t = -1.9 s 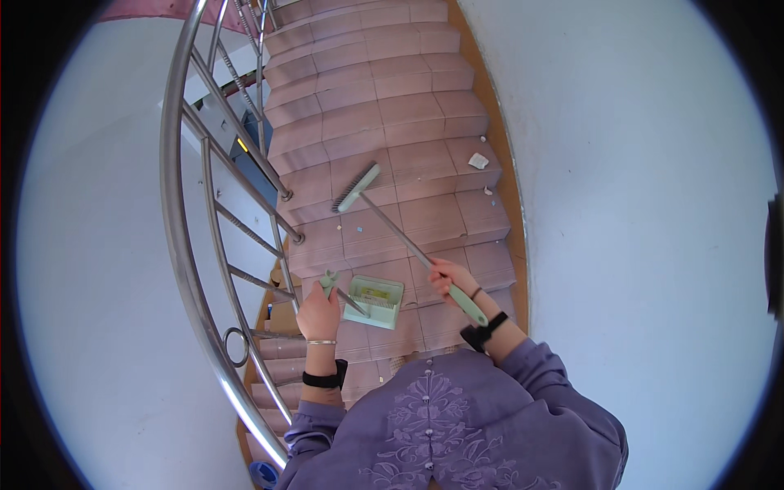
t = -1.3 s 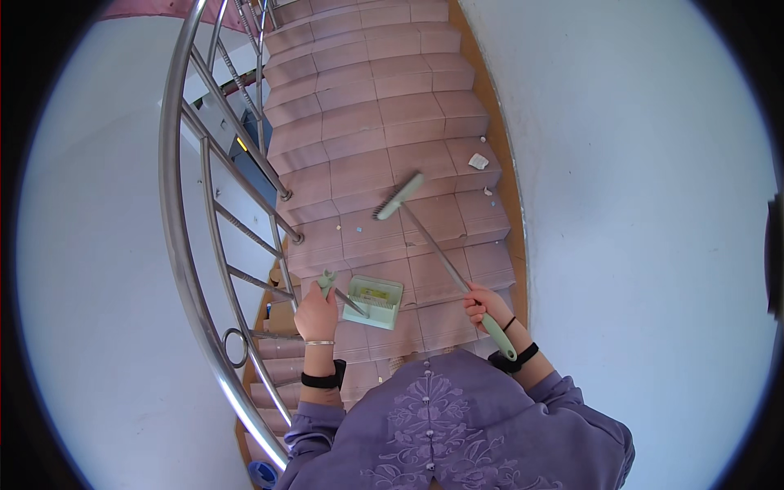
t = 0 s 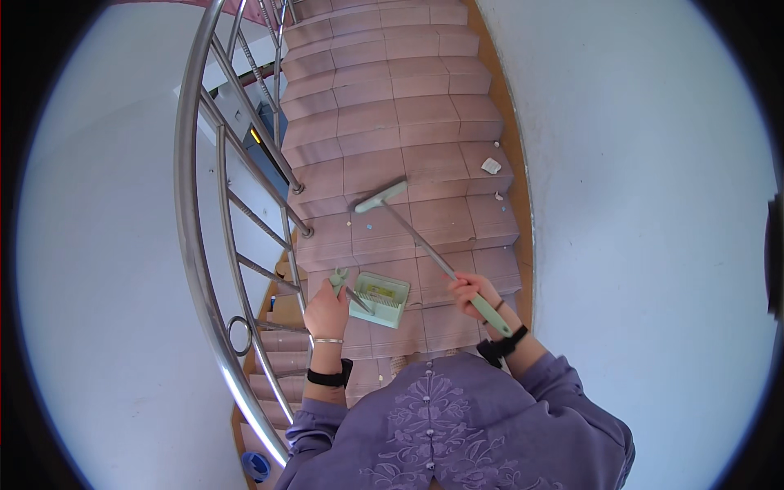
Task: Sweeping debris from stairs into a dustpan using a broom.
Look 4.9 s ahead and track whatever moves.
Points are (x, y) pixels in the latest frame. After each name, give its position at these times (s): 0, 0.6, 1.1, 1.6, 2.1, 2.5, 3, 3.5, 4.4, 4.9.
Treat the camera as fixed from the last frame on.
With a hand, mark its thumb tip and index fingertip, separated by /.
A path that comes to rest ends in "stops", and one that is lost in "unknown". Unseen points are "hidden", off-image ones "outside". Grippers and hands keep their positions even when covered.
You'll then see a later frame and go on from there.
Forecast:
pale green broom: (420, 240) (424, 235) (423, 225) (424, 226) (411, 237) (358, 222) (388, 227) (396, 211) (414, 235) (417, 245)
right hand: (458, 273)/(459, 277) (458, 264)/(451, 267) (456, 259)/(451, 264) (464, 262)/(465, 268) (454, 269)/(446, 271) (380, 242)/(379, 244) (416, 256)/(411, 248) (414, 237)/(412, 227) (437, 271)/(434, 257) (444, 292)/(440, 275)

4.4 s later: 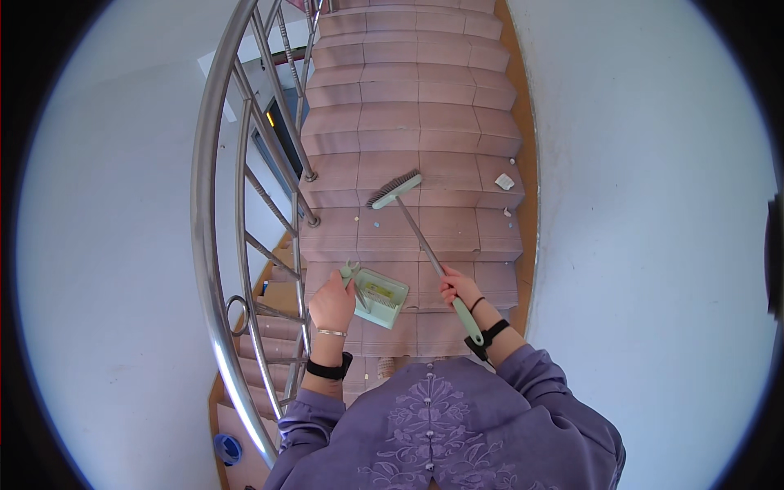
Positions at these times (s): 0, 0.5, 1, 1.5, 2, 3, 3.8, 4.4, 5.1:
pale green broom: (423, 240) (426, 250) (430, 245) (425, 238) (366, 206) (407, 212) (447, 241) (474, 252) (459, 245)
right hand: (441, 278)/(440, 264) (447, 299)/(445, 282) (462, 286)/(458, 273) (449, 273)/(445, 261) (388, 232)/(383, 224) (430, 249)/(428, 236) (462, 287)/(462, 272) (480, 290)/(481, 280) (473, 284)/(472, 275)

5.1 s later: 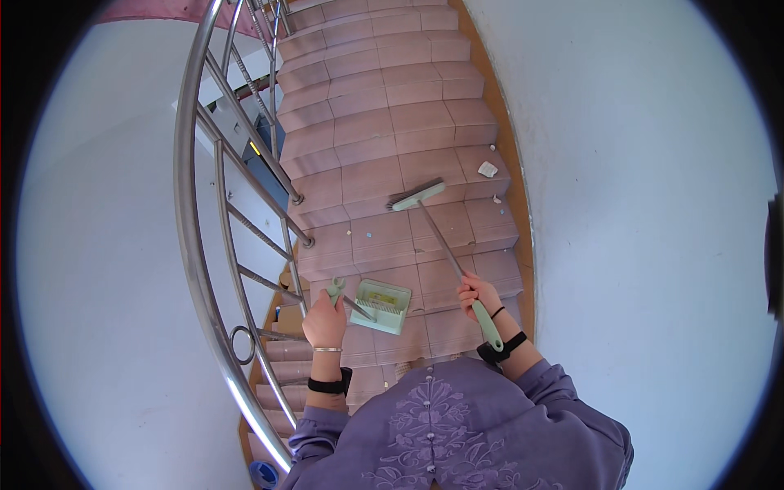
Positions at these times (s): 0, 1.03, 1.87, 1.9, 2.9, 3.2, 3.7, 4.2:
pale green broom: (443, 243) (373, 226) (425, 200) (430, 199) (445, 228) (414, 230) (439, 230) (424, 237)
right hand: (463, 278)/(462, 270) (402, 254)/(397, 247) (446, 216)/(448, 223) (450, 218)/(452, 224) (467, 264)/(467, 257) (438, 266)/(437, 256) (468, 259)/(468, 259) (452, 278)/(450, 269)

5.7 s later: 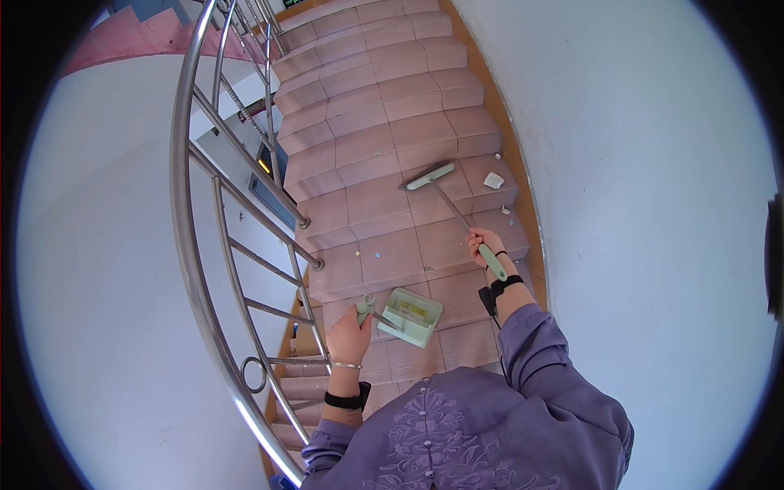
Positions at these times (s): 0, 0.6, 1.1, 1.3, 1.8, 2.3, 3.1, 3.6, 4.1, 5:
pale green broom: (456, 209) (480, 252) (459, 232) (447, 248) (482, 266) (442, 262) (426, 256) (458, 244) (453, 212) (447, 240)
right hand: (470, 227)/(474, 232) (502, 288)/(502, 288) (475, 275)/(476, 262) (470, 279)/(470, 269) (492, 302)/(494, 292) (467, 297)/(465, 287) (459, 289)/(456, 278) (471, 277)/(472, 269) (467, 227)/(471, 231) (469, 284)/(470, 275)

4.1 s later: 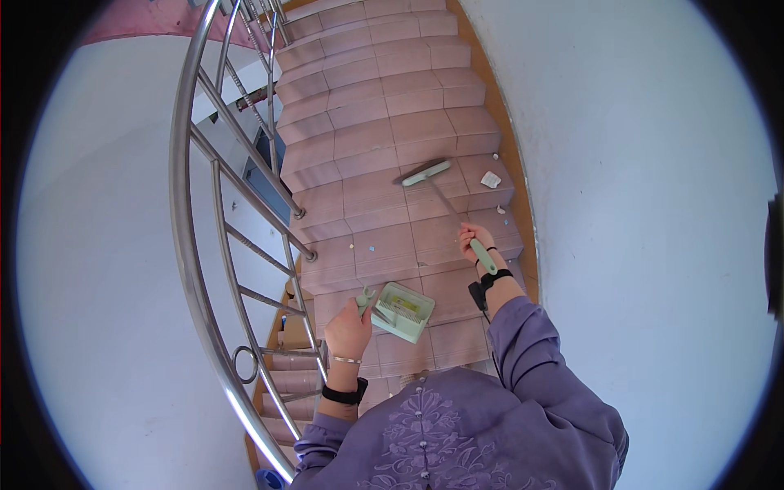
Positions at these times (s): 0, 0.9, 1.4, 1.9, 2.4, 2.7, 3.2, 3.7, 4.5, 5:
pale green broom: (450, 207) (444, 234) (458, 236) (423, 213) (471, 210) (473, 232) (460, 236) (462, 256) (504, 200) (514, 229)
right hand: (463, 222)/(467, 227) (465, 277)/(465, 269) (472, 268)/(474, 263) (446, 227)/(451, 232) (489, 234)/(492, 240) (490, 265)/(493, 271) (478, 279)/(482, 281) (479, 321)/(482, 296) (518, 236)/(514, 231) (539, 274)/(535, 267)

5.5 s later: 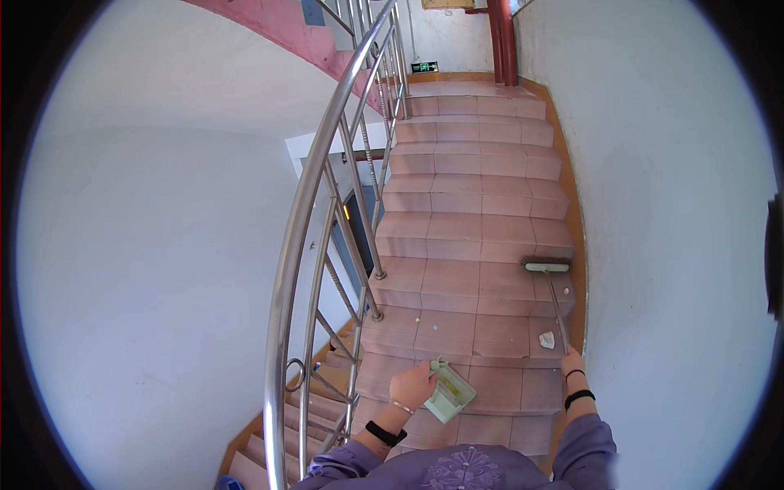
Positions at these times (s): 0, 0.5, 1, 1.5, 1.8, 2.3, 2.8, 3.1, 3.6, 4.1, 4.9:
pale green broom: (557, 312) (555, 339) (547, 369) (544, 339) (547, 367) (547, 388) (492, 366) (513, 372) (517, 364) (507, 330) (564, 334)
pale green dustpan: (448, 393) (445, 386) (435, 389) (440, 409) (455, 426) (450, 440) (418, 450) (409, 444) (409, 444) (421, 437) (437, 437)
left hand: (434, 374)/(424, 371) (433, 370)/(423, 367) (434, 369)/(425, 364) (433, 400)/(423, 395) (429, 430)/(417, 424) (408, 449)/(395, 443) (377, 450)/(364, 445) (377, 445)/(366, 438) (381, 448)/(369, 441) (380, 451)/(369, 446) (389, 446)/(375, 442)
right hand: (566, 355)/(567, 345) (565, 391)/(563, 379) (548, 436)/(556, 419) (552, 388)/(555, 378) (553, 420)/(557, 407) (562, 443)/(566, 429) (517, 414)/(520, 402) (524, 422)/(527, 412) (533, 419)/(538, 405) (528, 369)/(530, 357) (578, 372)/(581, 358)

